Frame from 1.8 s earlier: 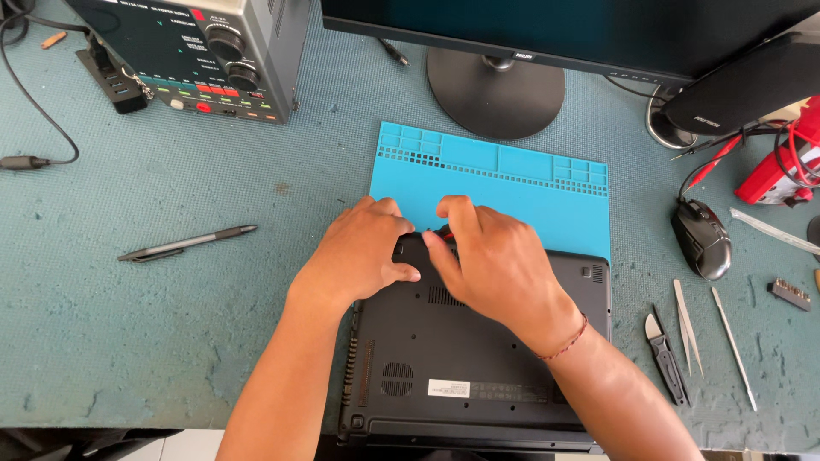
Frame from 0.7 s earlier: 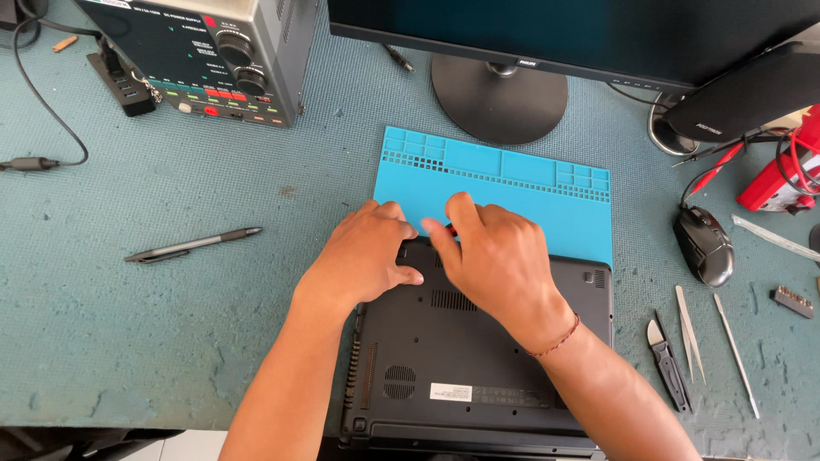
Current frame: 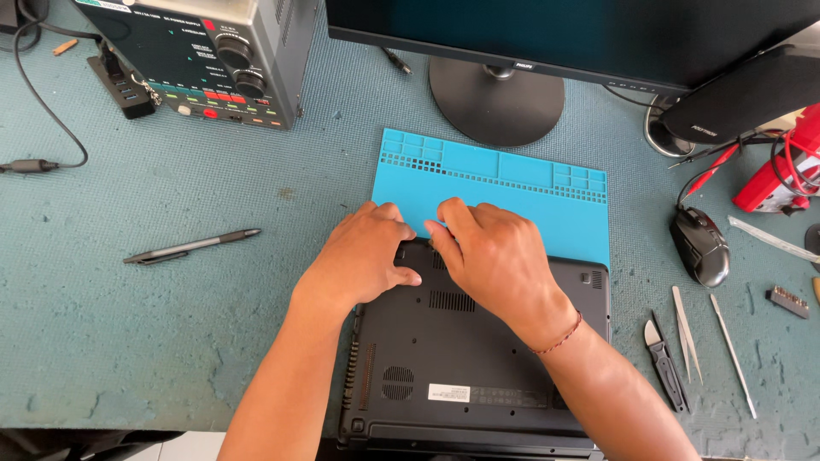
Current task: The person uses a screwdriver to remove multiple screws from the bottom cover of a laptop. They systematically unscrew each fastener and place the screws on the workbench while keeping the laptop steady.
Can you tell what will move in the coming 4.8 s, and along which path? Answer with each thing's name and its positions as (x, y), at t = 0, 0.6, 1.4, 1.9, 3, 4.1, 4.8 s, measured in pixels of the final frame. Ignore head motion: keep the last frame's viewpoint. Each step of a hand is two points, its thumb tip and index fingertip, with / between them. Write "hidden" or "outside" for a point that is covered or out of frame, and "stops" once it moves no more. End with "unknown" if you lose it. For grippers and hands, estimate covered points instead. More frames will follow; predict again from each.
black and red precision screwdriver: (439, 229) (437, 238) (447, 233) (448, 230) (443, 236) (447, 234) (526, 237)
left hand: (409, 282)/(405, 240) (410, 282)/(406, 238) (412, 282)/(406, 238) (412, 282)/(406, 238) (411, 280)/(405, 236) (413, 280)/(406, 237) (446, 266)/(446, 246)
right hand: (436, 226)/(451, 225) (443, 228)/(443, 227) (439, 230)/(444, 218) (446, 225)/(452, 224) (445, 228)/(443, 228) (445, 229)/(457, 226) (543, 221)/(554, 222)

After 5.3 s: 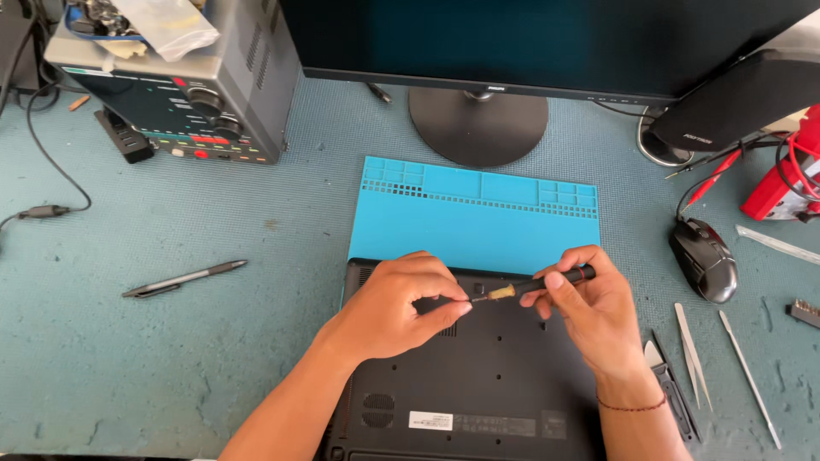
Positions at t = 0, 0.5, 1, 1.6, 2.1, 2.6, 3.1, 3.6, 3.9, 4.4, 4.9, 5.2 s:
black and red precision screwdriver: (534, 284) (524, 277) (517, 286) (517, 289) (510, 296) (467, 291) (365, 260) (350, 253) (348, 248) (347, 262) (343, 256) (341, 258)
left hand: (465, 307)/(467, 305) (472, 288)/(468, 297) (482, 292)/(466, 307) (491, 305)/(488, 289) (466, 306)/(471, 295) (335, 300)/(340, 268) (336, 300)/(334, 256) (337, 300)/(335, 259) (339, 300)/(330, 271) (341, 299)/(328, 282) stops
right hand: (556, 278)/(564, 273) (545, 273)/(554, 272) (529, 283)/(533, 287) (531, 282)/(533, 289) (520, 297)/(530, 293) (474, 298)/(490, 287) (372, 256)/(376, 244) (353, 250)/(354, 243) (337, 248)/(347, 240) (341, 261)/(353, 259) (325, 253)/(337, 240) (335, 259)/(336, 247)

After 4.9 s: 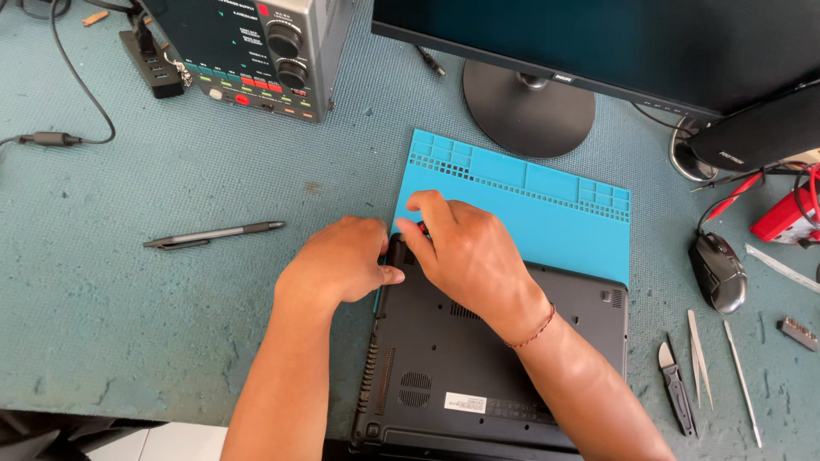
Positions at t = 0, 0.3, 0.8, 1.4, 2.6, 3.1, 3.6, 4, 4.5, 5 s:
black and red precision screwdriver: (420, 229) (417, 232) (413, 232) (407, 232) (414, 233) (418, 235) (421, 230) (421, 231) (432, 243) (430, 244)
left hand: (392, 273)/(376, 253) (393, 275)/(376, 254) (395, 275)/(375, 253) (393, 273)/(375, 253) (396, 275)/(376, 254) (393, 274)/(374, 254) (393, 270)/(375, 250) (399, 284)/(374, 256) (411, 304)/(398, 243) (415, 302)/(397, 243)
right hand: (403, 224)/(415, 212) (412, 232)/(413, 219) (407, 232)/(420, 230) (402, 234)/(407, 226) (411, 225)/(412, 221) (408, 227)/(419, 224) (406, 228)/(425, 223) (412, 221)/(434, 222) (423, 241)/(431, 242) (418, 241)/(436, 240)

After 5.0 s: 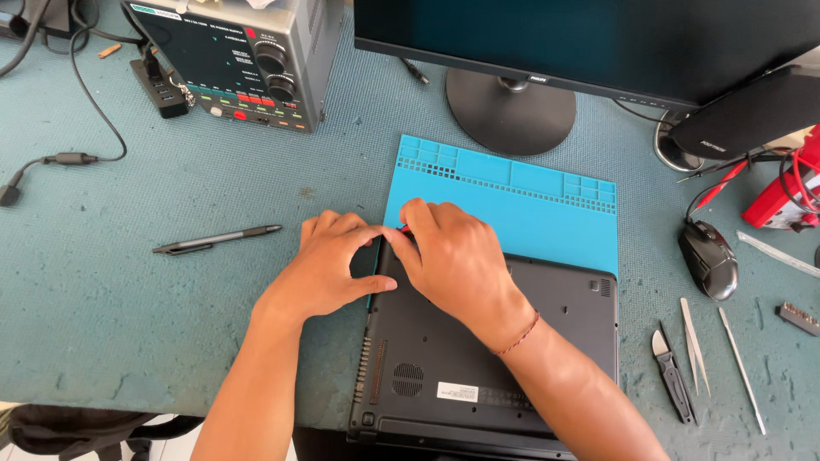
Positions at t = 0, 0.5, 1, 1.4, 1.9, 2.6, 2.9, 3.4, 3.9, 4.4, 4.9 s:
black and red precision screwdriver: (405, 230) (395, 228) (403, 227) (392, 224) (403, 222) (410, 219) (400, 222) (399, 225) (407, 218) (498, 265) (532, 330)
left hand: (399, 289)/(383, 237) (399, 288)/(383, 234) (396, 289)/(382, 235) (397, 290)/(381, 235) (397, 290)/(382, 235) (393, 289)/(382, 235) (396, 289)/(381, 236) (396, 289)/(381, 236) (394, 286)/(382, 236) (438, 284)/(442, 277) (500, 343)/(501, 338)
right hand: (394, 228)/(411, 227) (396, 226)/(402, 229) (397, 223)/(409, 225) (393, 221)/(406, 229) (397, 214)/(400, 212) (413, 210)/(417, 201) (395, 214)/(393, 206) (401, 226)/(400, 213) (411, 214)/(403, 198) (520, 254)/(517, 257) (545, 338)/(549, 339)

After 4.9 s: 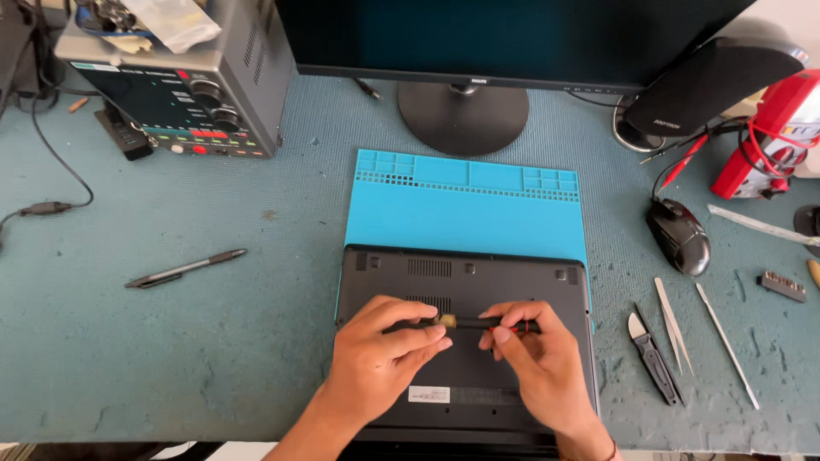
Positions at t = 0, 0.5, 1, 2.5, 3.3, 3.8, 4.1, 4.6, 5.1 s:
black and red precision screwdriver: (482, 323) (482, 372) (494, 397) (460, 371) (396, 313) (351, 308) (320, 317) (330, 318) (317, 326)
left hand: (447, 339)/(444, 333) (449, 372)/(439, 376) (448, 409)/(451, 400) (418, 381)/(416, 372) (315, 331)/(328, 320) (318, 332)/(330, 320) (321, 331)/(332, 323) (327, 334)/(332, 320) (327, 331)/(333, 321)
right hand: (501, 330)/(506, 330) (500, 384)/(505, 387) (512, 399)/(515, 398) (468, 378)/(480, 361) (401, 315)/(403, 300) (348, 311)/(347, 293) (318, 316)/(337, 323) (339, 333)/(331, 341) (318, 333)/(319, 315)

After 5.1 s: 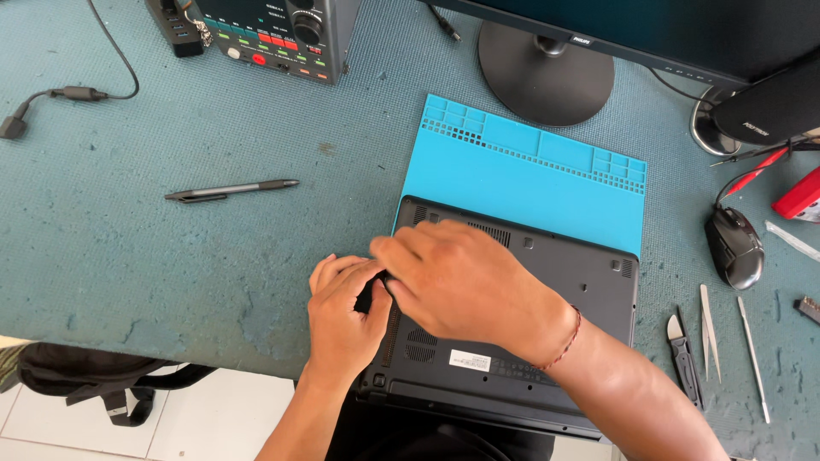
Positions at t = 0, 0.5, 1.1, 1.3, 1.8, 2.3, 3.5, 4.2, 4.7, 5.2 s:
black and red precision screwdriver: (387, 274) (387, 275) (388, 277) hidden hidden hidden hidden hidden (504, 299) (536, 332)
left hand: (377, 281)/(386, 271) (378, 282)/(391, 271) (378, 281)/(387, 277) (377, 282)/(386, 277) (379, 282)/(390, 277) (377, 281)/(386, 277) (377, 280)/(389, 274) (377, 282)/(391, 273) (419, 312)/(414, 296) (468, 353)/(469, 349)
right hand: (389, 282)/(389, 263) (389, 269)/(406, 258) (387, 283)/(395, 269) (396, 272)/(400, 274) (392, 268)/(406, 259) (397, 275)/(401, 273) (404, 266)/(405, 269) (437, 261)/(413, 273) (522, 300)/(542, 289) (552, 337)/(571, 336)

